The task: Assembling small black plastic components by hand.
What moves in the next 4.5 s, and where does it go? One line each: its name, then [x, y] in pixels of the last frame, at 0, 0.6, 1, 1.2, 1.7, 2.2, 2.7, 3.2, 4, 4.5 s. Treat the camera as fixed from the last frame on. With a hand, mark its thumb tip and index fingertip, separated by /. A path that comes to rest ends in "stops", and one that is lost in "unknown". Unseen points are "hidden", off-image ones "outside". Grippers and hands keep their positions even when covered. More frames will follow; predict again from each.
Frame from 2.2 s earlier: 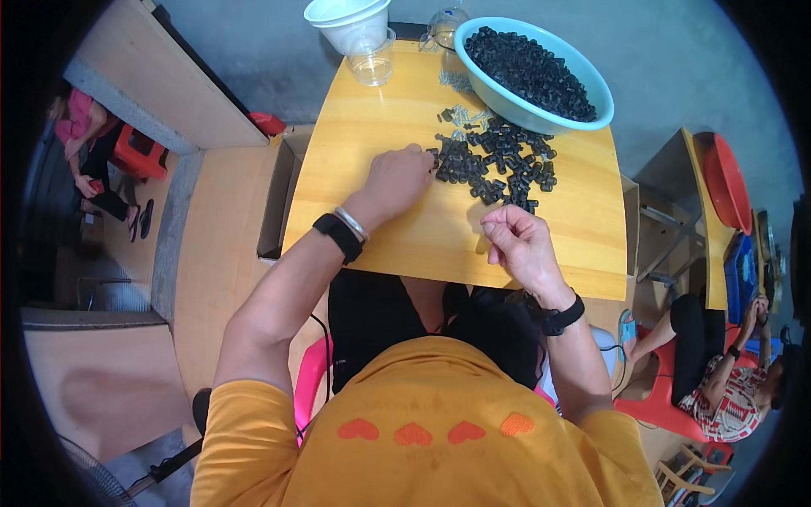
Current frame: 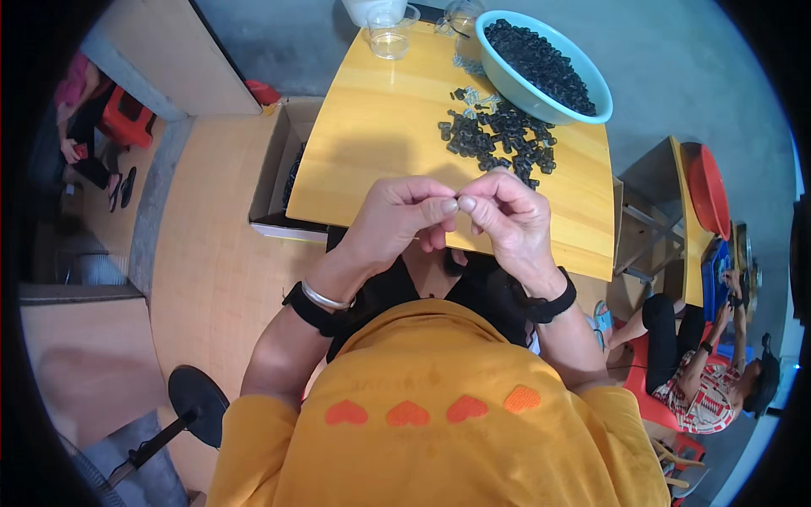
black plastic cord-lock housing: [455, 198] [450, 169] [441, 140] [437, 135] [417, 152] [415, 155] stops
left hand: [454, 203]/[458, 209] [448, 167]/[457, 173] [441, 143]/[451, 145] [436, 140]/[446, 141] [415, 152]/[423, 154] [412, 155]/[420, 156] unknown
right hand: [464, 201]/[463, 203] [467, 191]/[458, 163] [450, 206]/[452, 137] [453, 201]/[446, 128] [512, 132]/[508, 127] [502, 128]/[498, 120] [512, 128]/[511, 127] [506, 133]/[505, 131] [502, 159]/[498, 150] [526, 158]/[522, 152]

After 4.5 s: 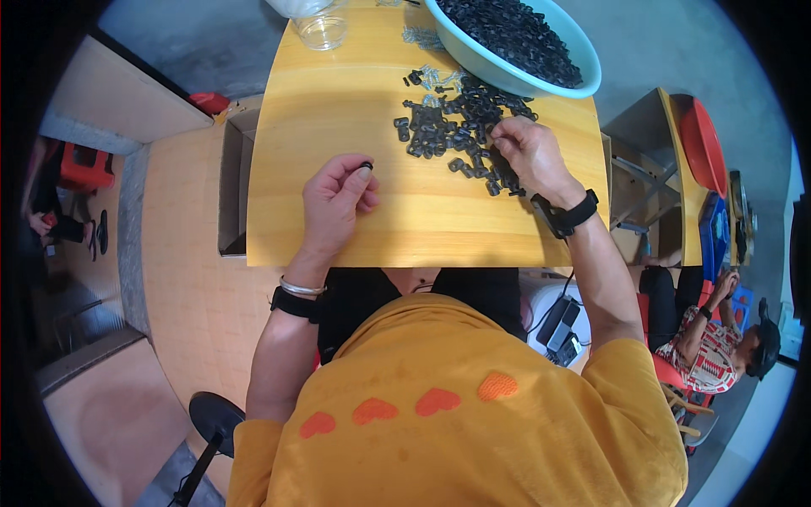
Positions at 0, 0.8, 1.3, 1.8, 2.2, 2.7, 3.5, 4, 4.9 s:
black plastic cord-lock housing: [366, 166] hidden hidden [403, 181] [422, 206] [414, 215] [418, 218] [415, 218] [414, 207]
small black plastic plunger: hidden hidden hidden [469, 176] [433, 198] [415, 203] [418, 208] [418, 204] hidden
right hand: [504, 143]/[498, 137] [502, 162]/[487, 152] [478, 147]/[477, 139] [468, 183]/[475, 177] [438, 201]/[430, 185] [425, 209]/[421, 203] [433, 209]/[421, 203] [430, 205]/[421, 199] [420, 219]/[414, 197]

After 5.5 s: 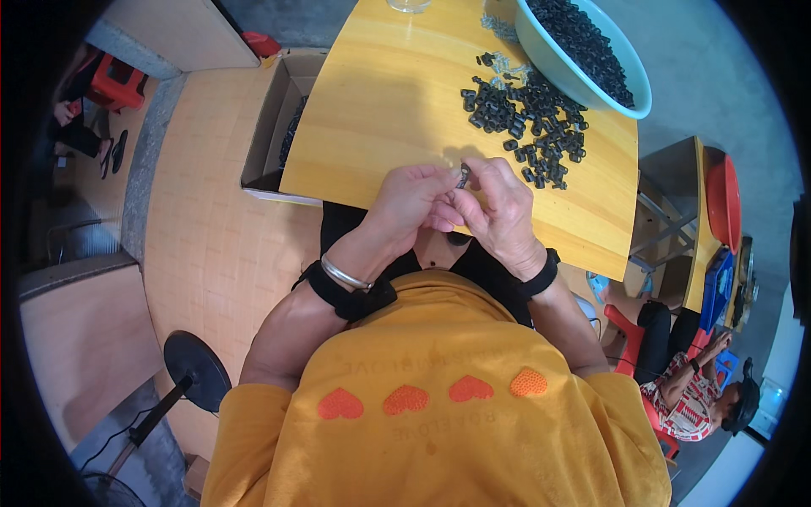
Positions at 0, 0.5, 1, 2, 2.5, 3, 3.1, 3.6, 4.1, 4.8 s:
black plastic cord-lock housing: [463, 177] [459, 187] [393, 129] hidden hidden hidden hidden hidden hidden hidden
small metal springs: hidden hidden hidden hidden hidden hidden hidden hidden [487, 82] [471, 150]
left hand: [458, 170]/[463, 188] [453, 173]/[459, 191] [385, 130]/[392, 139] [375, 103]/[380, 101] [387, 115]/[393, 113] [387, 114]/[393, 114] [387, 114]/[393, 114] [387, 116]/[393, 114] [410, 117]/[413, 112] [465, 140]/[469, 145]
right hand: [456, 192]/[467, 163] [457, 195]/[460, 176] [455, 191]/[462, 156] [518, 72]/[514, 71] [516, 71]/[517, 71] [516, 72]/[515, 74] [516, 71]/[514, 72] [507, 74]/[505, 71] [501, 90]/[501, 96] [480, 152]/[474, 155]

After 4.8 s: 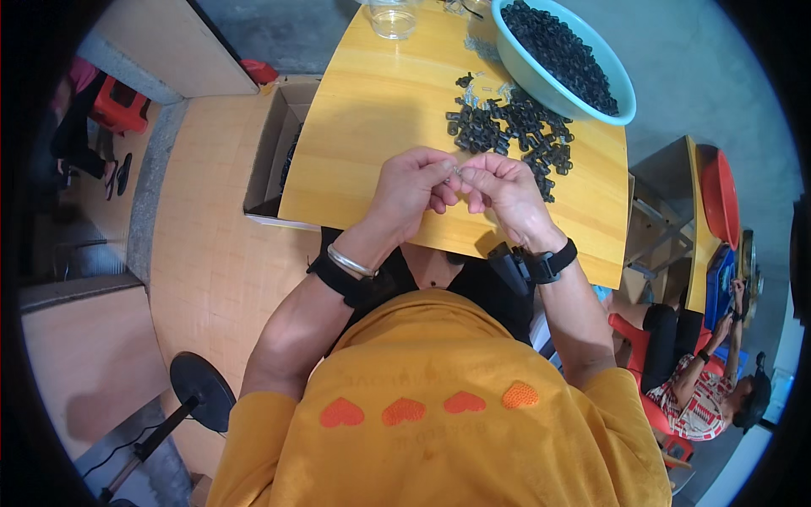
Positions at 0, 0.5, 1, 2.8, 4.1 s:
black plastic cord-lock housing: hidden hidden hidden [480, 180] [458, 206]
left hand: [451, 161]/[455, 165] [458, 168]/[459, 172] [454, 160]/[452, 167] [485, 188]/[482, 178] [463, 211]/[458, 202]
right hand: [466, 172]/[460, 175] [483, 164]/[479, 167] [482, 174]/[481, 167] [497, 192]/[489, 189] [467, 217]/[468, 200]

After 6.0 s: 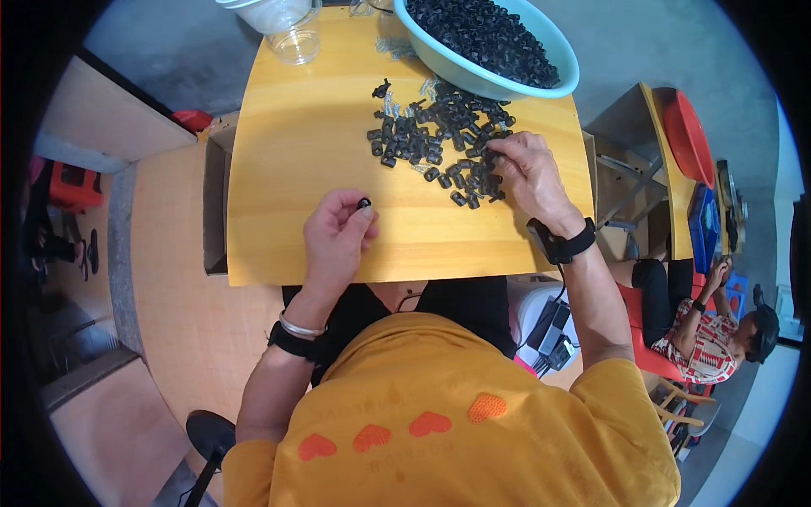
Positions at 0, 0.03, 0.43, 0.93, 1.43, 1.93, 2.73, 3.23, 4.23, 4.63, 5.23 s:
black plastic cord-lock housing: [364, 203] [365, 204] [367, 211] [368, 212] [368, 214] [368, 217] [366, 209] [375, 207] [381, 215] stops
small black plastic plunger: hidden hidden hidden hidden hidden hidden [444, 128] [414, 180] [387, 203] stops
left hand: [368, 209]/[367, 203] [369, 210]/[367, 204] [372, 217]/[370, 209] [374, 219]/[372, 209] [373, 222]/[373, 213] [371, 224]/[372, 215] [369, 217]/[369, 205] [377, 216]/[379, 201] [386, 224]/[386, 217] [379, 219]/[386, 216] [379, 215]/[387, 220]
right hand: [501, 167]/[487, 151] [503, 165]/[489, 150] [482, 155]/[458, 136] [474, 154]/[453, 136] [462, 147]/[446, 134] [447, 132]/[445, 127] [445, 137]/[452, 132] [421, 187]/[409, 167] [396, 210]/[391, 199] [396, 210]/[392, 204] [394, 215]/[390, 207]

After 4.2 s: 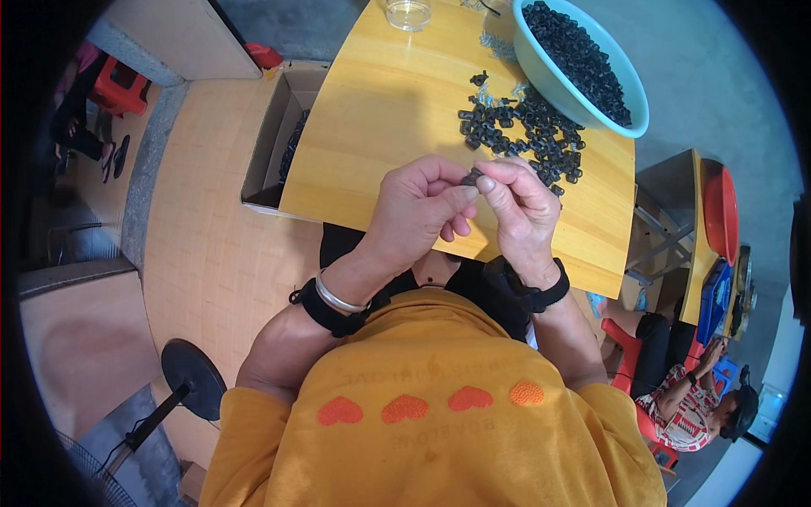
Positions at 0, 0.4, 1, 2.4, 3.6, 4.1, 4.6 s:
black plastic cord-lock housing: [468, 181] [468, 184] [467, 186] [371, 151] hidden hidden hidden
black plastic cord-lock housing: hidden hidden hidden hidden [483, 195] [469, 198] [449, 197]
left hand: [472, 190]/[471, 185] [464, 185]/[468, 185] [462, 181]/[466, 190] [363, 150]/[370, 155] [467, 198]/[477, 178] [469, 204]/[468, 189] [446, 200]/[452, 196]
right hand: [483, 181]/[480, 170] [480, 183]/[476, 176] [475, 187]/[472, 179] [463, 216]/[464, 197] [498, 188]/[484, 192] [485, 194]/[473, 205] [514, 172]/[514, 171]

